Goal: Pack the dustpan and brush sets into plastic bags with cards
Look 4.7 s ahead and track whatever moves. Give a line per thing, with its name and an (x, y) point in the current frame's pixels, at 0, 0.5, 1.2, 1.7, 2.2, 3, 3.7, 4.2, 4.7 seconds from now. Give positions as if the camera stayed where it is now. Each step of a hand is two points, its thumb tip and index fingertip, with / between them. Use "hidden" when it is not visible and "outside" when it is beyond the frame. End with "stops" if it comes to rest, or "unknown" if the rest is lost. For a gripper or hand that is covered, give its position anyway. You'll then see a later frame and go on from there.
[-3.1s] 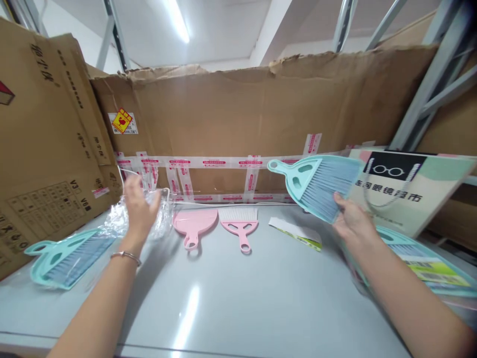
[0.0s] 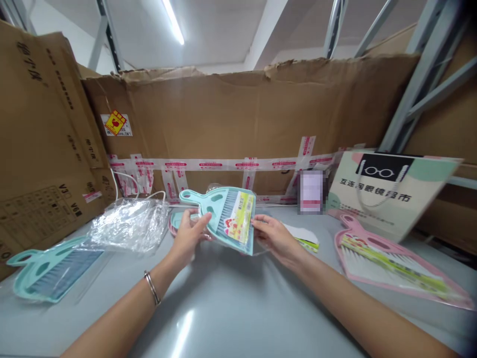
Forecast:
teal dustpan: (224, 215) (299, 204) (231, 219) (188, 192) (202, 217) (204, 217) (194, 216) stops
teal brush with blue bristles: (221, 212) (301, 195) (231, 215) (268, 174) (245, 218) stops
pink dustpan: (384, 259) (384, 259) (384, 259) (384, 259) (384, 259) (372, 255) (236, 213) (236, 205) (312, 199)
pink brush with white bristles: (376, 249) (376, 249) (376, 249) (376, 249) (376, 249) (367, 243) (230, 204) (230, 198) (309, 194)
green and yellow label card: (238, 217) (304, 208) (300, 219) (297, 228) stops
green and yellow label card: (395, 265) (395, 265) (395, 265) (395, 265) (395, 265) (379, 261) (230, 217) (233, 210) (289, 241)
clear plastic bag: (233, 219) (150, 211) (121, 224) (121, 224) (121, 224) (121, 224) (121, 224) (121, 224) hidden
clear plastic bag: (399, 266) (399, 266) (399, 266) (399, 266) (399, 266) (390, 274) (238, 239) (230, 221) (149, 212)
left hand: (211, 212)/(201, 213) (150, 205)/(140, 202) (207, 219)/(208, 201) (176, 199)/(168, 188) (180, 230)/(199, 215) (191, 215)/(204, 208) (210, 213)/(204, 206) (210, 209)/(205, 211) (147, 201)/(137, 203)
right hand: (248, 219)/(253, 221) (320, 207)/(322, 205) (262, 210)/(265, 211) (262, 187)/(254, 184) (264, 217)/(251, 213) (391, 252)/(402, 261) (238, 198)/(244, 192) (246, 219)/(247, 217) (332, 212)/(334, 211)

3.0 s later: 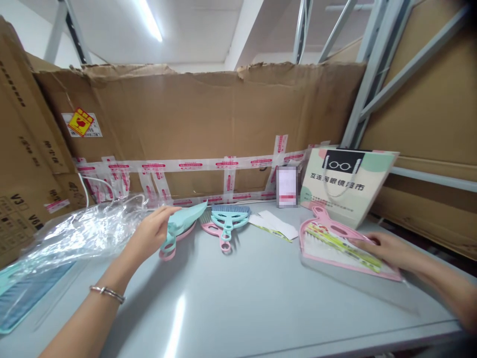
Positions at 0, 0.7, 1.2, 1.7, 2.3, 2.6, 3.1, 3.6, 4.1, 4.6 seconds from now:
pink dustpan: (335, 242) (180, 216) (178, 207) (281, 195) hidden (157, 217) (137, 210) (139, 232) hidden (170, 245)
pink brush with white bristles: (332, 232) (182, 207) (178, 201) (279, 191) (161, 211) hidden (241, 195) (259, 188) (253, 195) (250, 182)
green and yellow label card: (343, 247) (205, 217) (210, 210) (267, 233) stops
clear plastic bag: (349, 257) (213, 240) (207, 223) (124, 220) (86, 267) stops
left hand: (170, 219)/(184, 211) (189, 215)/(184, 209) (188, 211)/(184, 214) (122, 207)/(110, 211) (185, 217)/(187, 201) (189, 226)/(186, 210) (161, 210)/(147, 205) (134, 198)/(140, 184) (180, 219)/(189, 211) (190, 223)/(193, 212)
right hand: (353, 238)/(361, 244) (217, 199)/(223, 192) (225, 218)/(227, 216) (303, 206)/(304, 205) (241, 216)/(239, 212) (218, 218)/(217, 201) (252, 201)/(250, 201) (264, 190)/(268, 184) (268, 193)/(270, 189) (269, 199)/(266, 194)

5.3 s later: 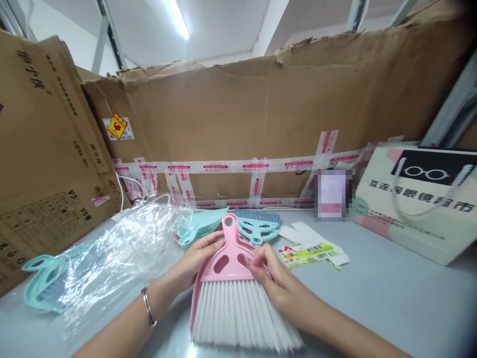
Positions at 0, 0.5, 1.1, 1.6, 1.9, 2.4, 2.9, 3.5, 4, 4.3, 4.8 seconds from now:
pink dustpan: (233, 283) (236, 283) (233, 280) (236, 282) (241, 284) (253, 298) (258, 306) (255, 306) (245, 299) (246, 298) (248, 272)
pink brush with white bristles: (234, 275) (236, 275) (235, 271) (236, 271) (240, 274) (250, 283) (256, 291) (253, 291) (244, 284) (245, 283) (248, 262)
green and yellow label card: (307, 255) (307, 255) (307, 255) (307, 255) (307, 255) (307, 255) (307, 255) (307, 255) (303, 258) (307, 259) (334, 238)
left hand: (228, 243)/(231, 233) (234, 249)/(234, 233) (232, 244)/(235, 231) (233, 244)/(234, 233) (233, 246)/(240, 244) (239, 253)/(244, 264) (242, 257)/(241, 276) (242, 256)/(237, 275) (239, 255)/(234, 268) (242, 261)/(243, 256) (235, 253)/(239, 245)
right hand: (253, 265)/(256, 271) (254, 267)/(254, 270) (258, 266)/(252, 269) (258, 258)/(254, 264) (252, 254)/(253, 262) (247, 251)/(248, 245) (244, 255)/(245, 256) (248, 249)/(245, 253) (310, 264)/(305, 245) (311, 265)/(317, 250) (330, 230)/(327, 228)

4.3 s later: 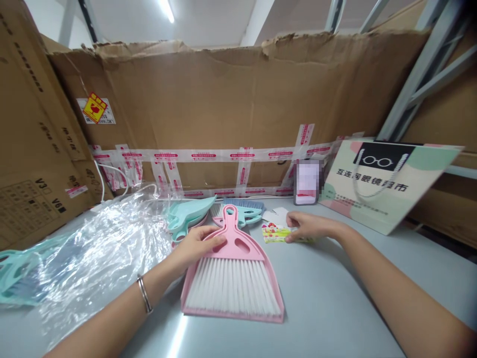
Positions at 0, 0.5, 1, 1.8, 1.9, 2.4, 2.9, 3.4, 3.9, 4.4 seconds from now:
pink dustpan: (232, 268) (235, 246) (236, 244) (234, 222) (239, 220) (243, 221) (241, 226) (246, 220) (240, 239) (245, 230)
pink brush with white bristles: (231, 257) (234, 238) (234, 234) (228, 212) (232, 210) (237, 211) (235, 215) (239, 209) (234, 227) (234, 214)
green and yellow label card: (285, 235) (305, 207) (239, 258) (241, 232) (246, 229) (254, 227) (253, 234) (261, 225) (257, 235) (258, 228)
clear plastic bag: (104, 266) (104, 266) (104, 266) (104, 266) (104, 266) (97, 261) (86, 275) (110, 259) (209, 199) (243, 208)
left hand: (229, 237)/(229, 235) (223, 230)/(226, 225) (221, 221)/(226, 221) (226, 227)/(217, 209) (216, 218)/(217, 209) (124, 248)/(121, 245) (130, 264)/(108, 247) (90, 231)/(95, 233) (201, 199)/(201, 203) (230, 230)/(238, 220)
right hand: (288, 240)/(293, 228) (303, 203)/(301, 203) (247, 247)/(244, 251) (236, 232)/(234, 224) (240, 229)/(240, 219) (247, 227)/(246, 216) (244, 230)/(245, 219) (251, 226)/(249, 209) (249, 232)/(241, 223) (247, 230)/(242, 224)

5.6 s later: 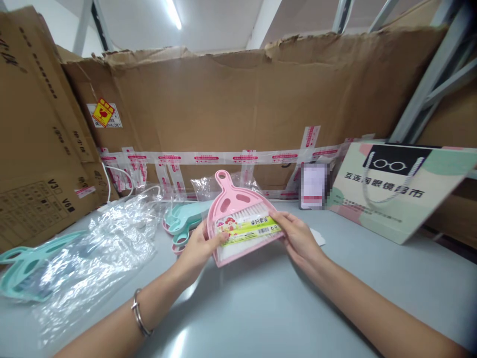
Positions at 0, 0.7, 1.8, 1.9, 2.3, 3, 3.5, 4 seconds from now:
pink dustpan: (240, 221) (233, 221) (234, 206) (233, 204) (235, 203) (233, 204) (237, 208) (236, 208)
pink brush with white bristles: (237, 211) (231, 212) (232, 197) (232, 195) (233, 193) (232, 196) (235, 200) (236, 200)
green and yellow label card: (248, 230) (237, 221) (236, 207) (236, 205) (233, 209) (231, 215) (237, 221) (236, 221)
left hand: (232, 233)/(227, 219) (214, 218)/(221, 219) (220, 230)/(218, 215) (219, 227)/(215, 217) (212, 220)/(207, 222) (210, 220)/(208, 221) (216, 224)/(216, 207) (216, 225)/(214, 207)
right hand: (266, 212)/(272, 214) (263, 233)/(248, 212) (262, 220)/(261, 217) (264, 213)/(260, 212) (266, 280)/(269, 192) (258, 223)/(259, 224) (264, 222)/(275, 198) (262, 225)/(270, 213)

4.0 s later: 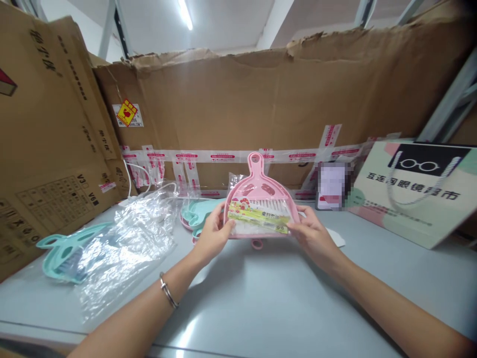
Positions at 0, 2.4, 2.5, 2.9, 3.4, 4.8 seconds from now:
teal brush with blue bristles: hidden (263, 210) (263, 210) (263, 210) (263, 210) (303, 193)
pink dustpan: (259, 204) (385, 238) stops
pink brush with white bristles: (259, 196) (376, 231) stops
green and yellow label card: (259, 216) (399, 248) stops
clear plastic bag: (259, 211) (400, 247) stops
left hand: (239, 220)/(235, 202) (232, 215)/(238, 209) (203, 196)/(207, 190) (187, 207)/(181, 201) (178, 208)/(178, 207) unknown

